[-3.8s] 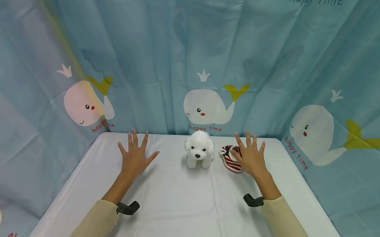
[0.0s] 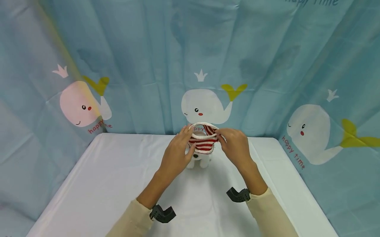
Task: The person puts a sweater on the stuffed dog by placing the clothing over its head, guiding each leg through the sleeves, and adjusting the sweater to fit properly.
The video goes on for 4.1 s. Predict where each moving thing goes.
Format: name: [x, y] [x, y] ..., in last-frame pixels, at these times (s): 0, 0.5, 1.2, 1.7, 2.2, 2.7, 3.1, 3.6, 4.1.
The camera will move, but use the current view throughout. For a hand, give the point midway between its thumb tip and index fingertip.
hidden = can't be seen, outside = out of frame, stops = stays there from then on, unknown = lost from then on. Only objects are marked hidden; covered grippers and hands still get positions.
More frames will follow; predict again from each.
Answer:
white stuffed dog: [199, 157] [199, 157] [199, 157] [199, 157] [199, 157] [199, 157] [199, 152] [198, 148] [197, 147]
red and white striped sweater: [203, 140] [201, 139] [199, 140] [199, 140] [199, 140] [197, 144] [196, 143] [197, 144] [197, 150]
left hand: [190, 137] [186, 137] [173, 127] [181, 133] [182, 133] [177, 145] [179, 153] [182, 154] [179, 152]
right hand: [213, 135] [219, 135] [208, 144] [207, 144] [208, 144] [209, 155] [201, 150] [190, 158] [193, 162]

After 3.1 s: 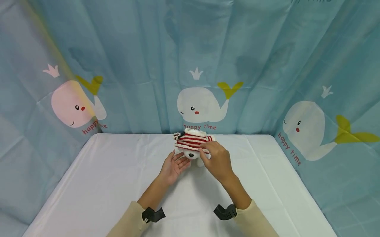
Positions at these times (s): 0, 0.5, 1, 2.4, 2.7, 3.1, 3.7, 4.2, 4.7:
red and white striped sweater: [192, 142] [193, 143] [193, 149] [194, 152] [195, 153] [197, 155] [197, 159] stops
left hand: [176, 152] [178, 153] [176, 151] [176, 133] [187, 137] [187, 140] [186, 144] [185, 146] [184, 148]
right hand: [197, 149] [186, 157] [190, 161] [206, 134] [198, 138] [201, 141] [203, 147] [203, 148] [205, 150]

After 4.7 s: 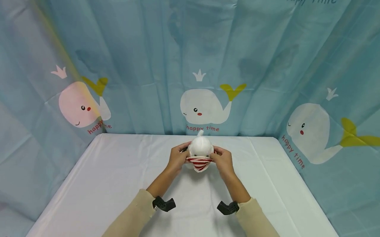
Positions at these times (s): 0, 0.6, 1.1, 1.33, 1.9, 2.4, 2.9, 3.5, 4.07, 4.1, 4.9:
white stuffed dog: [201, 150] [201, 149] [198, 150] [196, 149] [197, 152] [198, 150] [198, 150] [198, 150] [196, 159] [196, 159] [200, 172]
left hand: [187, 149] [183, 147] [193, 160] [193, 161] [194, 172] [180, 155] [178, 152] [185, 148] [185, 149] [184, 150] [184, 158]
right hand: [207, 151] [208, 149] [196, 143] [194, 144] [195, 142] [211, 147] [209, 151] [206, 145] [203, 148] [203, 149] [208, 157]

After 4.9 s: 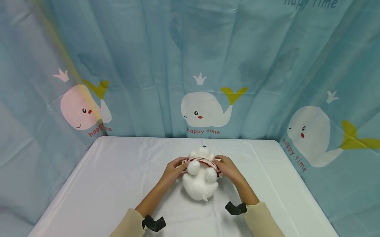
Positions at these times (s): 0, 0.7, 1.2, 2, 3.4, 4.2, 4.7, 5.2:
red and white striped sweater: [201, 163] [200, 164] [197, 165] [195, 166] [193, 166] [192, 168] stops
left hand: [185, 161] [186, 170] [181, 166] [184, 173] [185, 176] [181, 179] [175, 167] [178, 167]
right hand: [209, 159] [195, 166] [193, 164] [190, 164] [191, 168] [190, 169] [195, 166] [189, 168]

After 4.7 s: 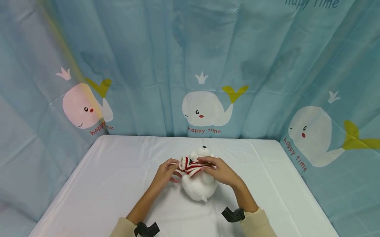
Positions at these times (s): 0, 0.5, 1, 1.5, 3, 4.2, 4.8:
white stuffed dog: [200, 175] [199, 176] [199, 175] [198, 175] [196, 175] [196, 175] [192, 175]
left hand: [176, 166] [179, 165] [180, 167] [180, 169] [178, 173] [177, 171] [184, 175]
right hand: [196, 165] [190, 167] [189, 168] [186, 169] [197, 171] [201, 172] [192, 169]

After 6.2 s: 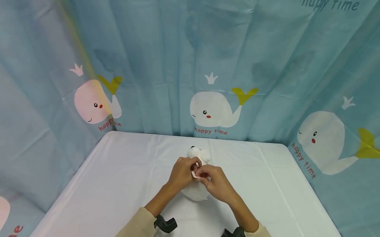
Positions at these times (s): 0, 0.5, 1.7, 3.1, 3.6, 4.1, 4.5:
red and white striped sweater: [198, 172] [201, 170] [204, 174] stops
right hand: [193, 180] [201, 173] [217, 171] [207, 176] [212, 173] [210, 172] [209, 174]

